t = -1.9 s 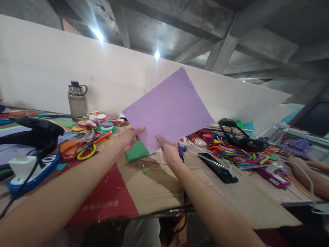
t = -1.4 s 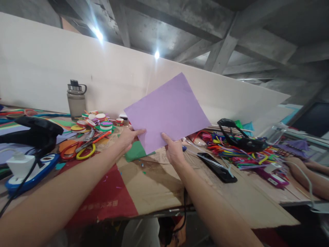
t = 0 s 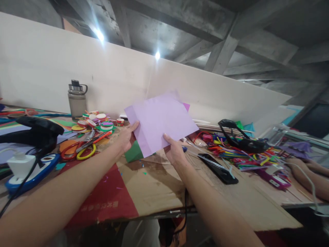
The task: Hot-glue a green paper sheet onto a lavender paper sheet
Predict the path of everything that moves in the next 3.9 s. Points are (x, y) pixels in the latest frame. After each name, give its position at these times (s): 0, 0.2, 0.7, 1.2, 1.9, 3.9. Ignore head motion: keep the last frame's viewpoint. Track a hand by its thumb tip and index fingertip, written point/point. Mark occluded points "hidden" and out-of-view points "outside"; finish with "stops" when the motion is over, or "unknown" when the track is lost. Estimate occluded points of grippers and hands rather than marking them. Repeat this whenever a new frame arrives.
lavender paper sheet: (161, 123) (160, 124) (159, 125) (154, 127) (145, 129) (166, 119)
left hand: (140, 123)/(141, 121) (136, 119)/(138, 119) (137, 121)/(138, 120) (138, 120)/(139, 120) (136, 119)/(136, 118) (145, 129)/(143, 126)
right hand: (164, 134)/(168, 130) (164, 134)/(167, 130) (164, 135)/(167, 130) (160, 136)/(163, 132) (158, 139)/(152, 145) (157, 138)/(159, 134)

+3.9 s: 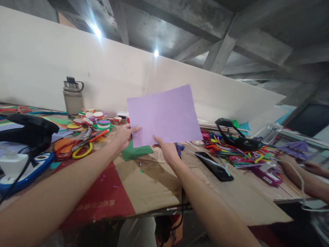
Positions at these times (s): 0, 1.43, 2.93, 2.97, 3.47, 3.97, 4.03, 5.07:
lavender paper sheet: (163, 117) (157, 122) (148, 121) (149, 120) (146, 136) (148, 143) stops
left hand: (142, 128)/(141, 124) (136, 125)/(136, 122) (137, 130)/(136, 122) (137, 130)/(137, 123) (137, 137)/(136, 131) (133, 138)/(131, 134) (131, 137)/(129, 133) (132, 147)/(133, 143)

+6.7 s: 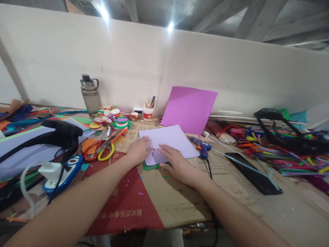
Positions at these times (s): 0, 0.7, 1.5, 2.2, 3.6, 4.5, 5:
lavender paper sheet: (167, 141) (168, 142) (164, 141) (158, 131) (161, 124) (162, 125) (162, 128)
left hand: (152, 147)/(152, 141) (142, 136)/(145, 131) unknown
right hand: (162, 166)/(157, 151) (161, 161)/(160, 160) (164, 156)/(160, 153) (188, 135)/(195, 130) (185, 135)/(184, 134) (182, 138)/(183, 133) (190, 133)/(188, 132)

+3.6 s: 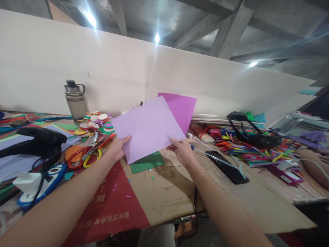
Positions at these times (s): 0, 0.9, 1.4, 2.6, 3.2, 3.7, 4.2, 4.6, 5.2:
lavender paper sheet: (148, 128) (149, 129) (150, 132) (142, 150) stops
left hand: (131, 137)/(130, 131) (128, 134)/(128, 129) (132, 138)/(131, 132) (132, 145)/(129, 139) (133, 147)/(132, 141) (137, 150)/(133, 141) (137, 150)/(133, 142) stops
right hand: (169, 138)/(169, 137) (167, 140)/(168, 136) (173, 135)/(172, 135) (154, 160)/(154, 153) (155, 161)/(154, 154) (153, 158)/(153, 147) stops

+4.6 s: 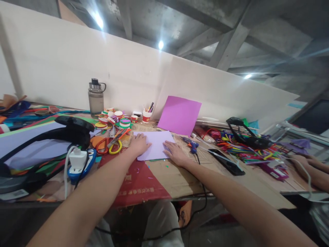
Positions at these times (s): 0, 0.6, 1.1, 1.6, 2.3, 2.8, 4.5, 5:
lavender paper sheet: (155, 145) (155, 145) (155, 145) (155, 145) (155, 145) (159, 146) (163, 135) (165, 129)
left hand: (151, 143)/(146, 138) (151, 143)/(146, 138) (156, 146)/(152, 139) (156, 146)/(152, 139) (153, 144)/(149, 138) (153, 142)/(149, 137) (144, 127)/(140, 124) (146, 125)/(148, 125)
right hand: (164, 151)/(163, 143) (164, 150)/(163, 143) (164, 150)/(163, 143) (165, 149)/(164, 143) (166, 148)/(165, 142) (175, 141)/(179, 133) (182, 136)/(182, 135) (187, 132)/(185, 131)

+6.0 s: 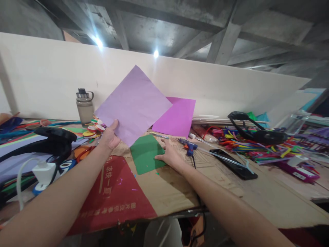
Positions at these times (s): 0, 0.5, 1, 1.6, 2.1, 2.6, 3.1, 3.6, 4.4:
lavender paper sheet: (134, 106) (131, 108) (137, 125) (166, 123) (169, 124) (163, 116) (171, 120) (172, 118) (173, 115)
green paper sheet: (148, 153) (173, 121) (173, 115) (149, 138) (148, 137) (141, 127) (148, 133) (147, 132) (148, 130)
left hand: (117, 120)/(119, 116) (116, 121)/(116, 116) (128, 126)/(129, 123) (132, 127)/(142, 128) (142, 133)/(142, 128) (134, 126)/(133, 122) (138, 128)/(141, 126) (137, 127)/(142, 125) (143, 131)/(141, 124)
right hand: (155, 157)/(160, 139) (178, 132)/(178, 127) (181, 129)/(182, 120) (160, 143)/(160, 136) (159, 144)/(160, 140) (165, 138)/(169, 138) (163, 141)/(166, 136) stops

